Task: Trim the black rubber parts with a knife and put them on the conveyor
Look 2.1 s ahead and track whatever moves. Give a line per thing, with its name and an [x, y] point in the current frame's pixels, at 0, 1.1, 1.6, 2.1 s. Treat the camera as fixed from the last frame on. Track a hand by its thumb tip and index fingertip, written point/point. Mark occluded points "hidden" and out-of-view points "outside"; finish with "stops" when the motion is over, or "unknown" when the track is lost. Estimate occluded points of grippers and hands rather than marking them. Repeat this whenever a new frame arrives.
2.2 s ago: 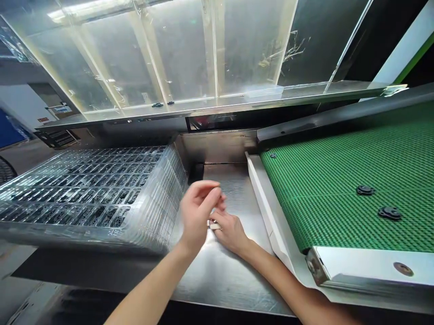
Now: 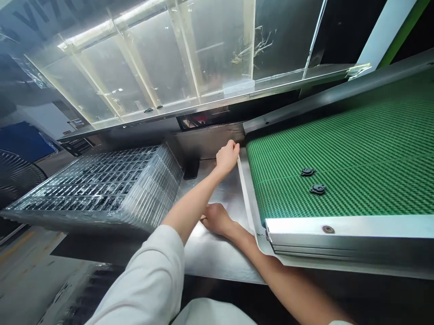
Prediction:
utility knife with cream handle: [203, 218] [195, 223] [200, 232] [302, 185]
black oval rubber part: [317, 190] [317, 190] [317, 190] [303, 179]
left hand: [236, 147]/[235, 151] [188, 183]/[186, 194] [121, 248]/[118, 233] [175, 224]/[184, 224]
right hand: [204, 217]/[199, 218] [204, 220]/[198, 222] [213, 231]/[209, 235] [286, 176]/[302, 183]

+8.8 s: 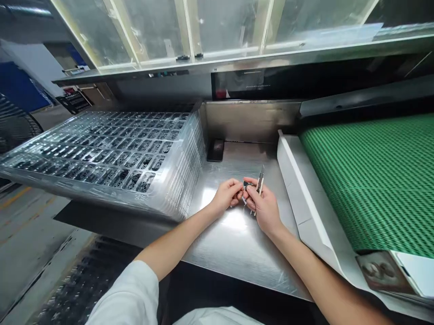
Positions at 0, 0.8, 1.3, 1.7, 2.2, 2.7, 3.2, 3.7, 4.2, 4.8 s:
utility knife with cream handle: [260, 184] [259, 186] [258, 187] [259, 187] [260, 185] [249, 189] [244, 189] stops
black oval rubber part: [246, 184] [243, 190] [243, 192] [242, 191] [244, 189] [240, 182] [235, 178] stops
left hand: [245, 182]/[240, 189] [245, 184]/[244, 193] [245, 185]/[243, 190] [245, 185]/[245, 190] [244, 185]/[247, 187] [239, 180]/[243, 179] [234, 177]/[237, 176] stops
right hand: [247, 186]/[245, 180] [245, 188]/[244, 186] [244, 189]/[244, 186] [244, 187]/[246, 185] [246, 186]/[247, 184] [247, 188]/[244, 191] stops

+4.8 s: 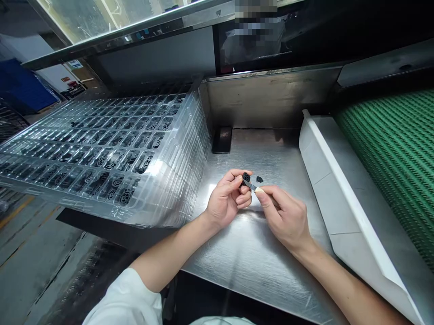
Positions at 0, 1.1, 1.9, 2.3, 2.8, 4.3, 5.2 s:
utility knife with cream handle: [258, 190] [273, 193] [268, 193] [262, 201] [260, 199] [270, 187] [279, 184]
black oval rubber part: [246, 179] [257, 188] [255, 187] [240, 188] [238, 186] [242, 196] [247, 198]
left hand: [244, 177]/[249, 174] [260, 187]/[262, 187] [258, 183]/[255, 188] [241, 176]/[241, 181] [237, 172]/[237, 178] [252, 181]/[251, 187] [256, 188]/[254, 189]
right hand: [261, 190]/[258, 194] [260, 188]/[260, 195] [256, 191]/[255, 193] [253, 198]/[247, 196] [250, 196]/[247, 189] [254, 189]/[257, 195] [260, 185]/[263, 191]

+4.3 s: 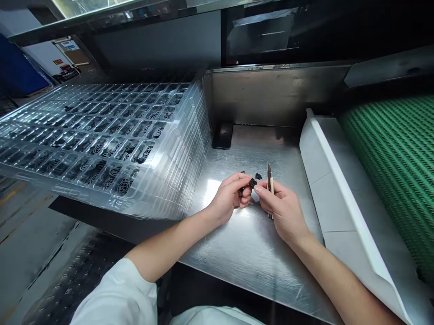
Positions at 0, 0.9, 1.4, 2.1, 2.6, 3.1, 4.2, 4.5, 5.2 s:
utility knife with cream handle: [271, 184] [279, 182] [282, 182] [281, 186] [280, 183] [280, 181] [267, 186] stops
black oval rubber part: [252, 183] [256, 189] [262, 190] [258, 190] [258, 185] [257, 181] [252, 174] stops
left hand: [252, 177]/[251, 183] [257, 184]/[254, 185] [265, 187]/[259, 186] [263, 181]/[261, 184] [261, 196]/[260, 186] [257, 184]/[260, 179] [255, 176]/[252, 170] stops
right hand: [255, 185]/[256, 191] [261, 181]/[263, 187] [263, 181]/[265, 186] [262, 183]/[265, 179] [254, 191]/[255, 166] [259, 183]/[264, 177] [261, 184]/[260, 191] stops

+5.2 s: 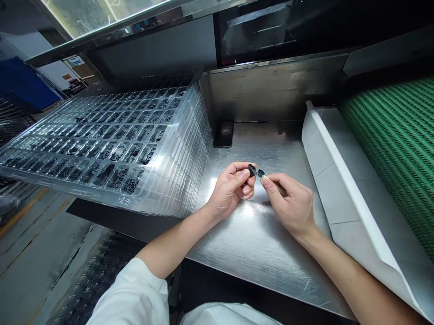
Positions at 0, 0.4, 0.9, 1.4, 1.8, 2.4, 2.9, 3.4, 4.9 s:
utility knife with cream handle: [269, 181] [272, 176] [273, 176] [273, 175] [280, 174] [279, 175] [270, 177] [263, 183] [263, 191]
black oval rubber part: hidden hidden hidden [238, 179] [241, 178] [238, 179] [243, 183] [245, 188] hidden
black oval rubber part: [252, 170] [252, 171] [254, 178] [256, 184] [262, 180] [260, 180] [254, 183] [247, 186] hidden

